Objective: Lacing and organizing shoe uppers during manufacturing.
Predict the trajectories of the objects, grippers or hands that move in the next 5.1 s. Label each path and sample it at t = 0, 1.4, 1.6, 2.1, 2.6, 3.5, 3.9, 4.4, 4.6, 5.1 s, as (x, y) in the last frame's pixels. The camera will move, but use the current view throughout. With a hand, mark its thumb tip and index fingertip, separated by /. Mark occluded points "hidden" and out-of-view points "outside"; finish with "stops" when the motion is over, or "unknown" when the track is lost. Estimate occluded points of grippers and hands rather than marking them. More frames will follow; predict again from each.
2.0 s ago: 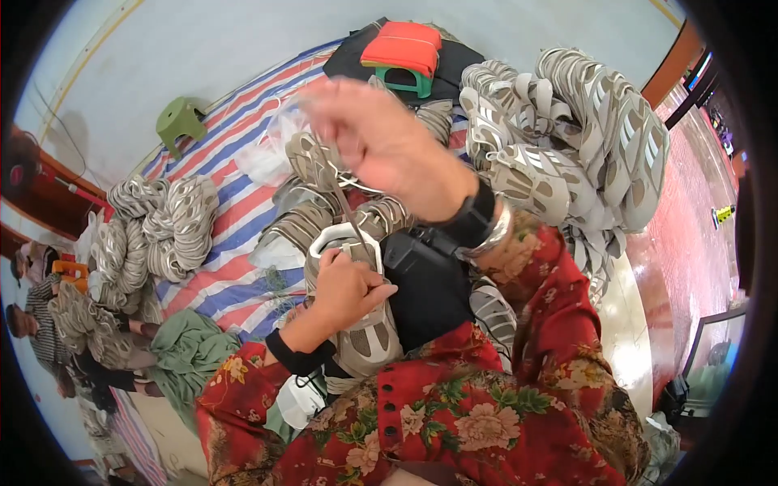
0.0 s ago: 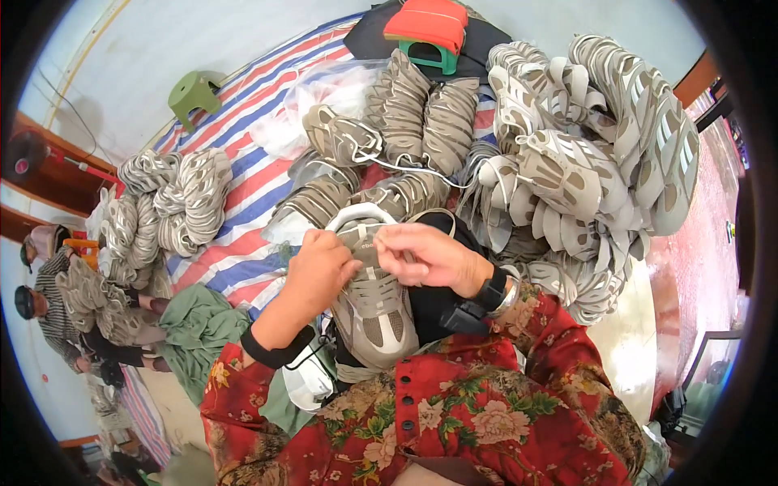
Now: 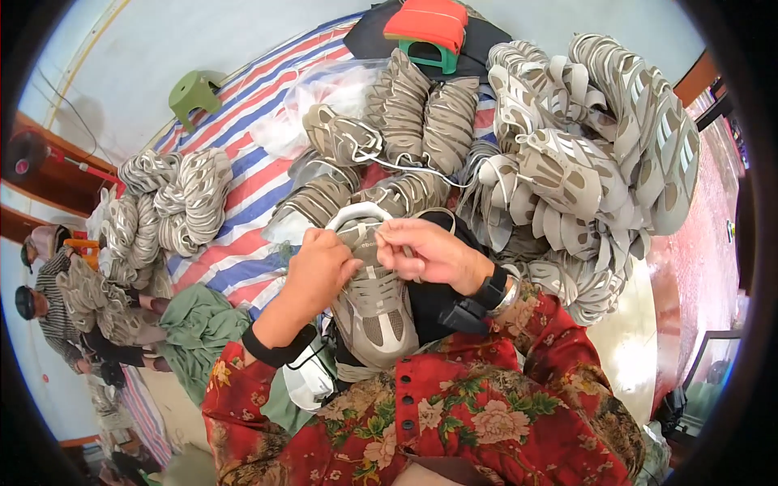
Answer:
beige shoelace: (374, 279) (372, 269) (402, 256) (427, 255) (433, 284) (366, 270) stops
left hand: (356, 270)/(347, 263) (295, 266)/(300, 263) (324, 263)/(325, 248) (385, 261)/(389, 237) (397, 269)/(410, 244) (168, 277)/(175, 271) (278, 258)/(286, 251) (313, 274)/(318, 264) (321, 274)/(327, 280) (337, 277)/(333, 283)
right hand: (383, 238)/(383, 251) (455, 198)/(459, 193) (582, 156)/(584, 154) (684, 90)/(673, 50) unknown

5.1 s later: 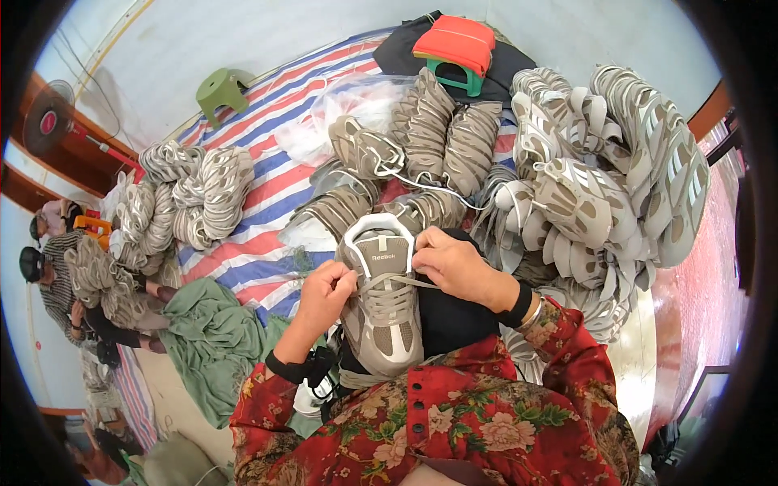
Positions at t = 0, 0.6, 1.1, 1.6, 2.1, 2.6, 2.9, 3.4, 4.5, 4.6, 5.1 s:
beige shoelace: (387, 282) (388, 287) (388, 287) (389, 283) (397, 301) (394, 275) stops
left hand: (354, 283)/(349, 289) (354, 286)/(355, 271) (356, 283)/(358, 275) (374, 274)/(365, 269) (255, 160)/(266, 167) (302, 235)/(325, 252) (257, 238)/(271, 243) (280, 261)/(293, 259) (345, 264)/(352, 272) (345, 265)/(352, 273) (346, 270)/(354, 275)
right hand: (425, 268)/(420, 263) (419, 273)/(414, 264) (407, 268)/(410, 263) (406, 264)/(410, 261) (294, 228)/(302, 221) (496, 189)/(490, 202) (462, 229)/(460, 233) (427, 266)/(428, 267) (583, 220)/(588, 207) (586, 226)/(595, 208) (601, 242)/(609, 220)

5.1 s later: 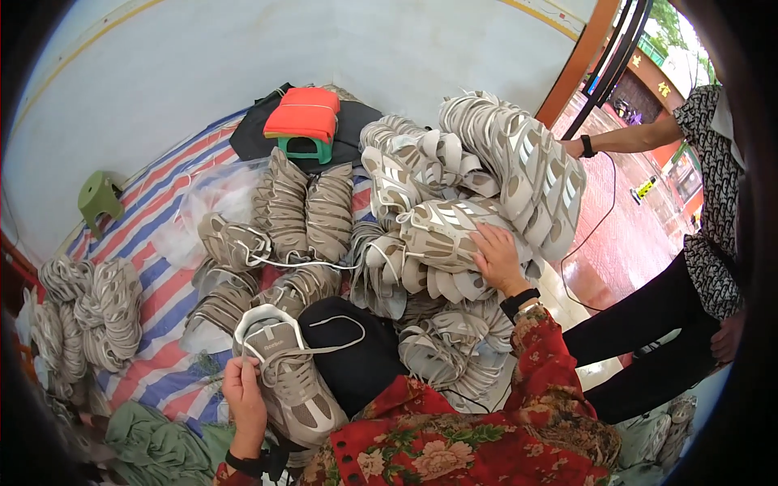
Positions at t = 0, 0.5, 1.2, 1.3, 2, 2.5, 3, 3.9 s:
tied bundle of beige shoe uppers: (520, 160) (520, 160) (520, 160) (520, 160) (624, 198) (638, 200) (505, 137) (484, 129)
left hand: (247, 364)/(255, 367) (248, 363)/(256, 366) (247, 363)/(255, 365) (246, 363)/(253, 366) (247, 364)/(254, 367) (245, 366)/(253, 367) (251, 368)/(259, 368) (247, 388)/(254, 389)
right hand: (475, 255)/(476, 234) (464, 264)/(468, 244) (519, 226)/(526, 210) (534, 218)/(543, 201) (674, 166)/(695, 170) (651, 196)/(661, 202) (487, 139)/(485, 132) (531, 103)/(528, 107)

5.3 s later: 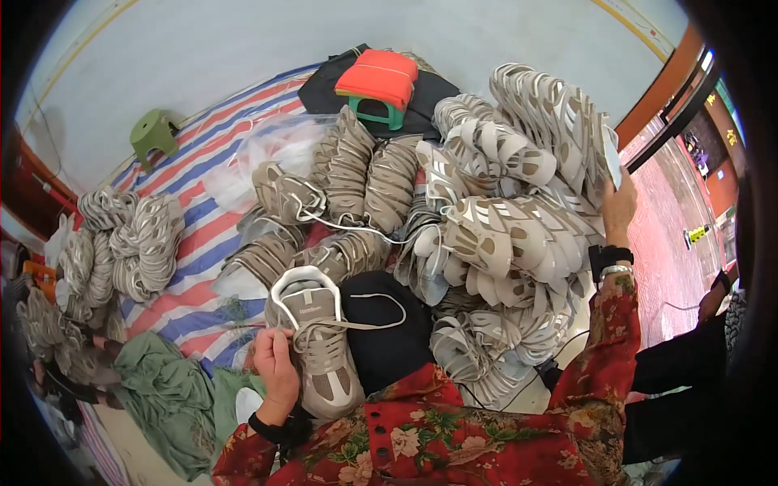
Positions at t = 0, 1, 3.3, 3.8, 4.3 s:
beige shoelace: (321, 327) (343, 323) (321, 332) stops
left hand: (279, 335)/(289, 339) (295, 328)/(297, 330) (290, 338)/(292, 341) (287, 332)/(294, 340) (278, 330)/(284, 339)
right hand: (608, 179)/(617, 168) (359, 271)/(355, 274) (360, 304)/(359, 297) (361, 312)/(352, 287) (423, 346)/(424, 358)

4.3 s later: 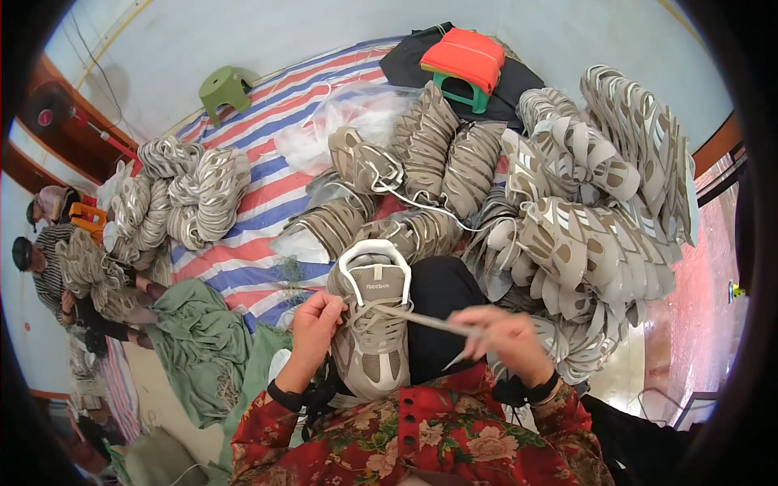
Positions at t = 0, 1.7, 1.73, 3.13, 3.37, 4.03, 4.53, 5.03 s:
beige shoelace: (382, 311) (379, 309) (380, 309) (383, 303) (390, 304) (397, 302) stops
left hand: (338, 301)/(342, 311) (341, 299)/(342, 306) (341, 299)/(342, 306) (332, 297)/(336, 287) (334, 298)/(342, 288) (348, 291)/(344, 287) stops
right hand: (486, 345)/(483, 358) (417, 290)/(422, 289) (416, 291)/(420, 289) (498, 199)/(498, 196) (655, 210)/(657, 208) (653, 295)/(643, 292) (654, 298)/(645, 293) (654, 291)/(651, 291)

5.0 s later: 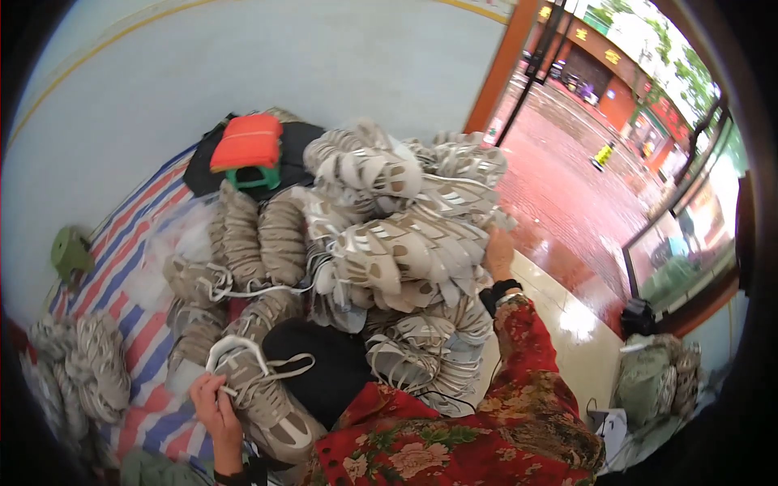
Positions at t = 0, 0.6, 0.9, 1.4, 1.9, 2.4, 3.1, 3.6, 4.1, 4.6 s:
beige shoelace: (265, 379) (256, 391) (256, 402) (257, 389) stops
left hand: (220, 397)/(220, 385) (228, 403)/(224, 387) (229, 404)/(224, 393) (218, 395)/(219, 386) (235, 395)/(237, 405) (228, 404)/(233, 409) (246, 400)/(242, 411) (217, 400)/(232, 410) (238, 401)/(241, 412) (231, 405)/(241, 414)
right hand: (486, 227)/(485, 229) (266, 353)/(259, 350) (238, 387)/(228, 385) (271, 299)/(272, 296) (260, 366)/(263, 358) (270, 318)/(271, 314) (286, 373)/(286, 370) (295, 361)/(292, 357) (285, 374)/(292, 369) (261, 313)/(257, 316)

